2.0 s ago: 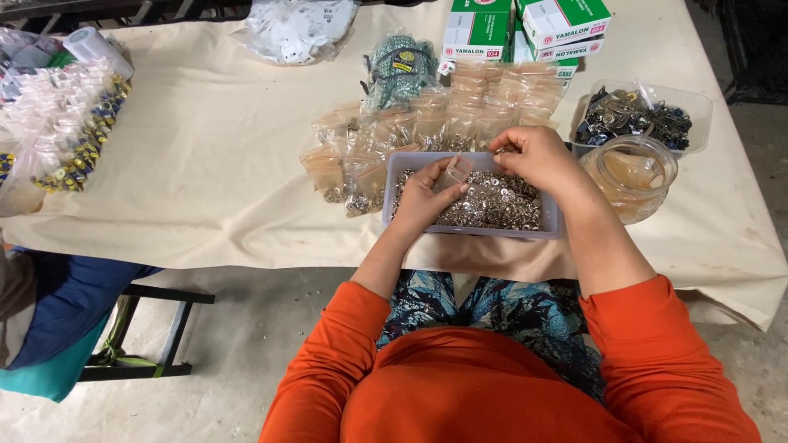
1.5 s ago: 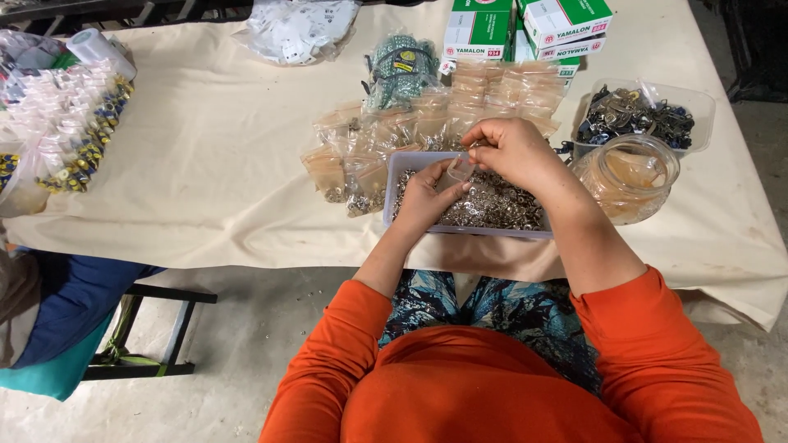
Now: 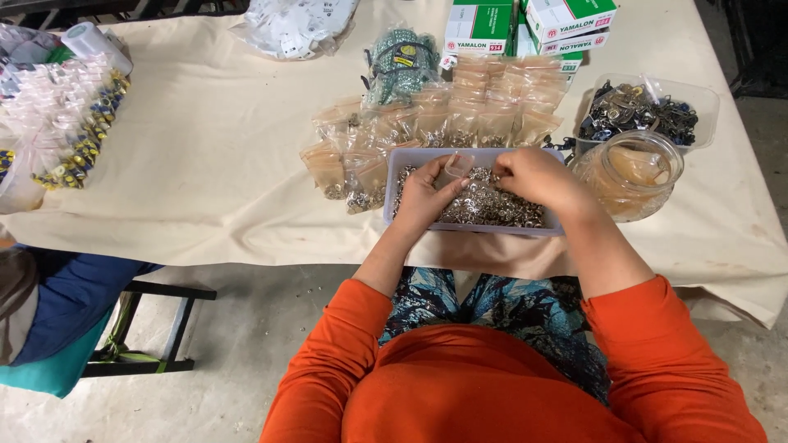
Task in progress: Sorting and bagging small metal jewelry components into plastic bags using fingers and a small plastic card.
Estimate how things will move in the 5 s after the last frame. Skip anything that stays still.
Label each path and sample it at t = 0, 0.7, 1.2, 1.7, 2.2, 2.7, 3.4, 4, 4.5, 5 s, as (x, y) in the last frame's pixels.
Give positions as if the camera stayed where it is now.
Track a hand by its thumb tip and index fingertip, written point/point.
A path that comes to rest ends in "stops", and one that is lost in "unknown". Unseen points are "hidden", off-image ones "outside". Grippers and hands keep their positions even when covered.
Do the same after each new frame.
small clear zip bag: (454, 171) (457, 172) (457, 174) (466, 168) (442, 221) (322, 195) (319, 187) (319, 188) (327, 188) (327, 188)
small clear zip bag: hidden hidden hidden hidden hidden hidden hidden (637, 169) (656, 152) (488, 223)
left hand: (467, 183)/(459, 160) (472, 187)/(465, 161) (475, 185)/(466, 159) (462, 181)/(470, 176) (450, 239)/(455, 216) (329, 209)/(323, 194) (329, 204)/(303, 184) (315, 201)/(283, 183) (360, 203)/(327, 174) (467, 204)/(488, 208)
right hand: (502, 186)/(501, 183) (476, 154)/(472, 146) (480, 170)/(475, 172) (482, 175)/(478, 167) (478, 226)/(472, 211) (520, 267)/(510, 253) (523, 275)/(513, 266) (636, 180)/(650, 157) (685, 161)/(692, 165) (500, 257)/(495, 246)

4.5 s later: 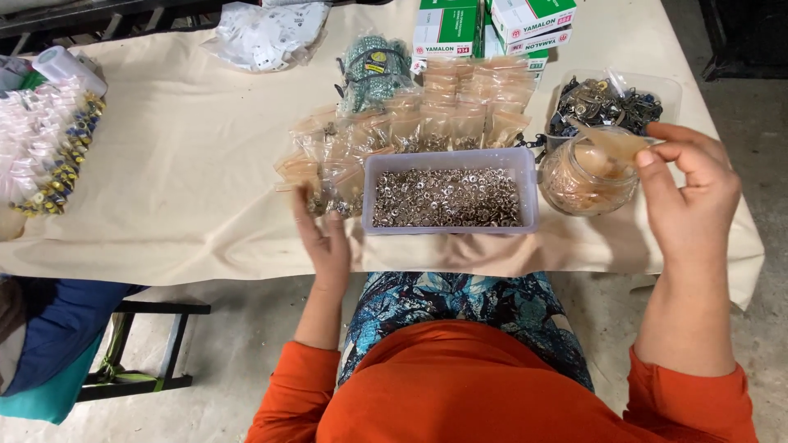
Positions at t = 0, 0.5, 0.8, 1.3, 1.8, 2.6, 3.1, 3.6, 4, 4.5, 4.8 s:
small clear zip bag: (614, 145) (458, 224) (447, 226) (462, 256) (468, 298) (447, 324) (442, 307) (426, 263) (424, 180) (432, 174) (433, 174)
left hand: (332, 213)/(297, 186) (438, 206)/(460, 209) (452, 208)/(462, 201) (467, 257)/(475, 241) (468, 291)/(486, 274) (458, 321)/(471, 301) (453, 301)/(463, 284) (436, 262)/(445, 236) (432, 181)/(420, 153) (445, 186)/(435, 158) (445, 187)/(435, 160)
right hand: (642, 153)/(648, 156) (471, 257)/(464, 247) (493, 248)/(485, 237) (473, 257)/(466, 248) (474, 301)/(472, 312) (465, 315)/(461, 324) (486, 232)/(476, 224) (470, 225)/(463, 211) (460, 180)/(460, 178) (458, 157)/(456, 151) (447, 158)/(444, 149)

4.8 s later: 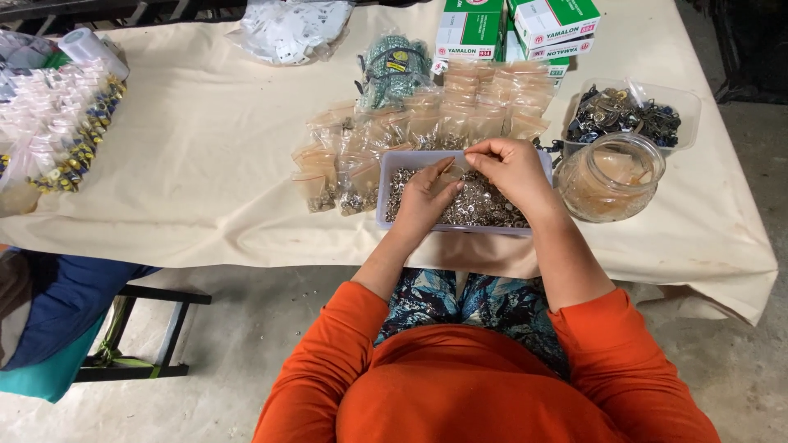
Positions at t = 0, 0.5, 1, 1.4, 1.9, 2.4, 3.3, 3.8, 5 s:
left hand: (464, 186)/(455, 159) (461, 183)/(452, 156) (462, 184)/(453, 157) (458, 179)/(449, 153) (461, 179)/(451, 153) (458, 180)/(449, 153) (458, 179)/(449, 154) (451, 174)/(440, 148) (451, 174)/(440, 149)
right hand: (469, 157)/(466, 148) (480, 204)/(478, 199) (469, 162)/(467, 162) (466, 204)/(464, 196) (482, 178)/(484, 180) (480, 178)/(477, 177) (458, 156)/(457, 157) (475, 211)/(479, 206) (466, 158)/(461, 151)

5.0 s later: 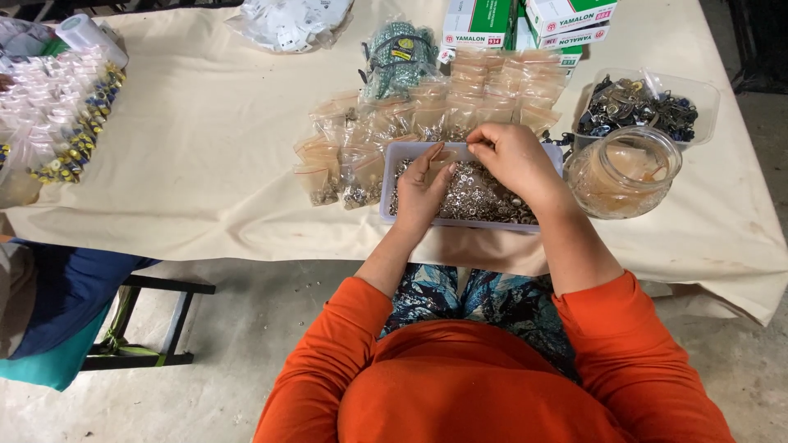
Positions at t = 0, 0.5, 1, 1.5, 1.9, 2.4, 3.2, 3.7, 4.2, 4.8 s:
small clear zip bag: (443, 162) (439, 163) (445, 162) (444, 161) (442, 162) (395, 149) (455, 168) stops
left hand: (458, 168)/(446, 143) (453, 165)/(442, 140) (459, 168)/(447, 142) (461, 169)/(448, 143) (454, 167)/(443, 143) (396, 140)/(382, 117) (463, 182)/(456, 148) (464, 188)/(457, 151) (461, 188)/(457, 162) (462, 185)/(457, 158)
right hand: (474, 153)/(468, 146) (472, 200)/(472, 198) (466, 153)/(465, 151) (459, 147)/(456, 146) (452, 144)/(448, 141) (414, 208)/(409, 200) (483, 152)/(478, 145) (484, 183)/(479, 172) (489, 173)/(487, 169) (466, 162)/(462, 155)

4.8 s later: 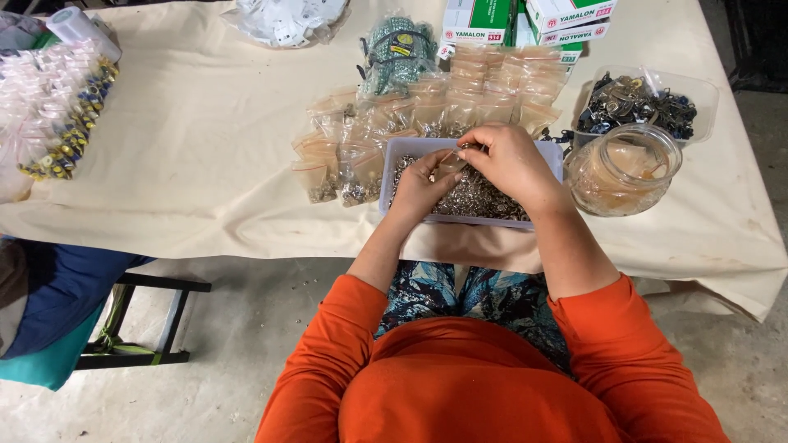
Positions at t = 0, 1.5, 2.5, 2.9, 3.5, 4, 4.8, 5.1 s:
left hand: (462, 180)/(457, 153) (461, 177)/(456, 151) (462, 175)/(456, 150) (454, 173)/(448, 147) (456, 171)/(448, 146) (457, 172)/(450, 147) (451, 165)/(442, 141) (456, 169)/(448, 143)
right hand: (467, 157)/(462, 150) (463, 140)/(459, 141) (460, 150)/(451, 144) (482, 171)/(476, 161) (486, 153)/(485, 155) (462, 146)/(458, 143) (477, 176)/(478, 180) (465, 136)/(459, 133)

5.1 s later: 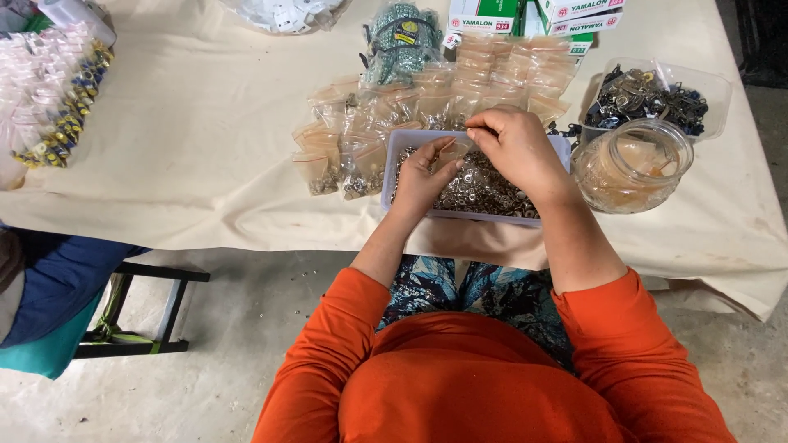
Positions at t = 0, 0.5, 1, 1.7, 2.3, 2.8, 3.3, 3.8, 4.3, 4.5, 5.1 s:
small clear zip bag: (449, 154) (442, 149) (446, 151) (447, 149) (447, 152) (451, 152) (444, 150) (453, 156) (450, 156) (450, 157) (473, 159)
left hand: (462, 163)/(453, 137) (445, 157)/(436, 134) (457, 158)/(446, 133) (457, 159)/(448, 133) (460, 162)/(452, 136) (462, 163)/(454, 137) (456, 156)/(447, 132) (464, 165)/(454, 130) (460, 163)/(449, 128) (466, 170)/(453, 127) (478, 188)/(486, 172)
right hand: (472, 130)/(466, 126) (477, 174)/(472, 164) (486, 161)/(481, 157) (480, 163)/(476, 157) (485, 157)/(484, 158) (469, 137)/(466, 131) (472, 198)/(475, 179) (483, 140)/(479, 135) (472, 146)/(458, 144) (471, 158)/(470, 157) (484, 149)/(484, 142)

